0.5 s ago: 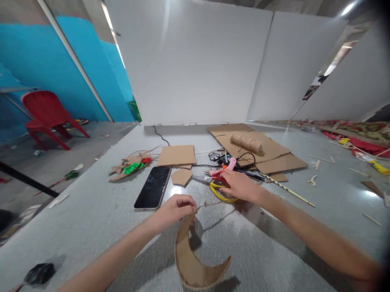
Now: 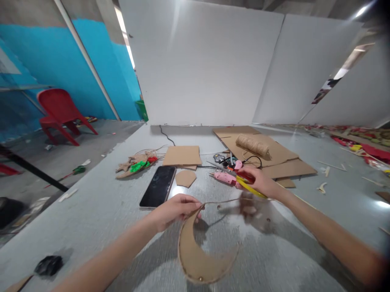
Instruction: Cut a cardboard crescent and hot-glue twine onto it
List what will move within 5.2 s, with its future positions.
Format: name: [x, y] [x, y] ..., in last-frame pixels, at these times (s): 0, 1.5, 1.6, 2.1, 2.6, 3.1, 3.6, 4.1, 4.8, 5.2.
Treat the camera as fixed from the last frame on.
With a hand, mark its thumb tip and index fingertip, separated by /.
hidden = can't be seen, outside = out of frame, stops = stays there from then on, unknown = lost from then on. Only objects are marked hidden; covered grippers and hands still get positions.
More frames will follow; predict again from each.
cardboard crescent: [191, 257] [168, 270] [164, 271] [163, 274] [162, 274] [163, 273] [165, 272] [192, 272] [202, 262] [210, 263]
red and yellow scissors: hidden [238, 215] [238, 214] [236, 215] [236, 216] [236, 215] [234, 216] [245, 196] [199, 168] [191, 160]
strand of jute twine: [221, 201] [213, 201] [213, 201] [214, 206] [212, 205] [212, 206] [216, 218] [232, 221] stops
left hand: [205, 205]/[201, 210] [204, 201]/[198, 208] [204, 201]/[198, 209] [203, 207]/[199, 212] [204, 210]/[201, 214] [204, 212]/[202, 216] [204, 212]/[202, 216] [208, 221]/[204, 225] [213, 215]/[210, 224] [214, 219]/[219, 215]

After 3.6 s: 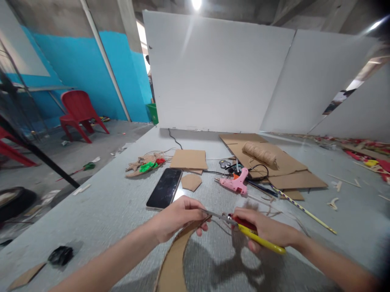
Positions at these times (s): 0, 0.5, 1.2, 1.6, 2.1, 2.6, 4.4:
cardboard crescent: [171, 274] [195, 279] [205, 269] [214, 271] [213, 272] [212, 276] [229, 220]
red and yellow scissors: [240, 225] [251, 205] [205, 173] [197, 165] [200, 166] stops
strand of jute twine: [222, 225] [237, 231] stops
left hand: [211, 218]/[208, 221] [213, 227]/[209, 232] [218, 222]/[214, 231] [219, 227]/[224, 223] [218, 264]/[226, 224] outside/[212, 236] [219, 238]/[225, 231]
right hand: [241, 251]/[237, 229] [246, 210]/[243, 199] [206, 179]/[202, 171] [198, 165]/[199, 166] [241, 176]/[229, 175] [240, 180]/[229, 178] [237, 205]/[241, 208]

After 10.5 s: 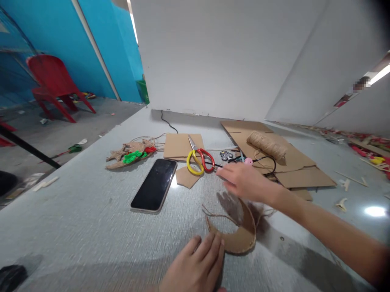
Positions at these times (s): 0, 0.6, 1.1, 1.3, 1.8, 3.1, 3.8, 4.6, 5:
cardboard crescent: [242, 238] [244, 246] [246, 254] [242, 241] [241, 241] [237, 230] [237, 226] stops
strand of jute twine: [223, 216] [215, 206] [215, 200] [234, 182] [250, 202] [218, 247] [217, 247] [220, 238] [219, 237]
left hand: [232, 289]/[225, 245] outside/[226, 257] outside/[222, 278] [229, 291]/[225, 286] outside [202, 240]/[208, 226] [200, 242]/[211, 220] [196, 221]/[206, 215] [200, 227]/[208, 222]
right hand: [226, 182]/[219, 179] [214, 200]/[214, 204] [220, 199]/[214, 197] [228, 153]/[223, 154] [237, 147]/[234, 150] [226, 247]/[222, 252] [227, 248]/[224, 251] [230, 239]/[226, 244] [226, 238]/[221, 243]

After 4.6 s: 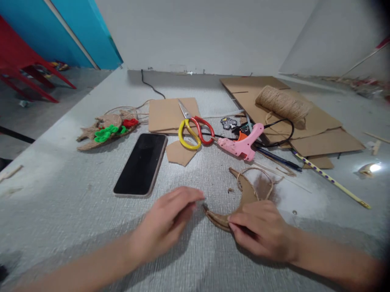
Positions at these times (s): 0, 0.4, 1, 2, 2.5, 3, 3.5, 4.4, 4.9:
left hand: [193, 205]/[205, 198] [199, 210]/[209, 204] [199, 210]/[210, 212] [199, 211]/[206, 215] [198, 213]/[210, 217] [204, 215]/[211, 220] [203, 217]/[212, 221] [195, 212]/[205, 215] [197, 212]/[206, 217]
right hand: [236, 223]/[231, 227] [231, 221]/[226, 225] [229, 224]/[227, 227] [227, 227]/[223, 226] [227, 227]/[217, 223] [227, 228]/[217, 223] [227, 227]/[218, 224] [227, 228]/[219, 226] [227, 228]/[221, 227]

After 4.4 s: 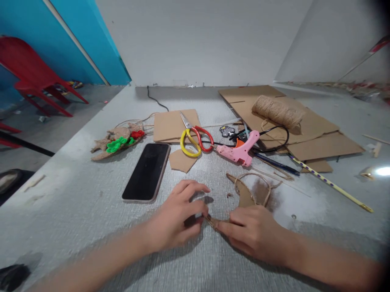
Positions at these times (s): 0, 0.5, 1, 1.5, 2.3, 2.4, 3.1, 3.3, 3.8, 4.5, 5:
cardboard crescent: [244, 208] [245, 210] [246, 209] [246, 209] [246, 234] stops
strand of jute twine: [217, 224] [216, 225] [216, 225] [216, 224] [254, 243] [256, 240] [240, 227] [225, 199] [210, 188] [209, 189] [220, 188]
left hand: [196, 217]/[205, 219] [198, 217]/[206, 221] [196, 218]/[205, 217] [196, 219]/[204, 220] [190, 193]/[187, 204] [187, 190]/[186, 207] [204, 210]/[202, 193] [200, 202]/[197, 185] [181, 201]/[185, 173] [179, 204]/[185, 176] [192, 194]/[184, 182]
right hand: [226, 231]/[219, 230] [226, 232]/[220, 231] [227, 232]/[219, 230] [226, 232]/[217, 229] [251, 187]/[245, 184] [255, 178]/[249, 175] [252, 209]/[246, 213] [235, 183]/[230, 188] [203, 171]/[197, 170] [200, 171]/[201, 176] [223, 126]/[230, 140]

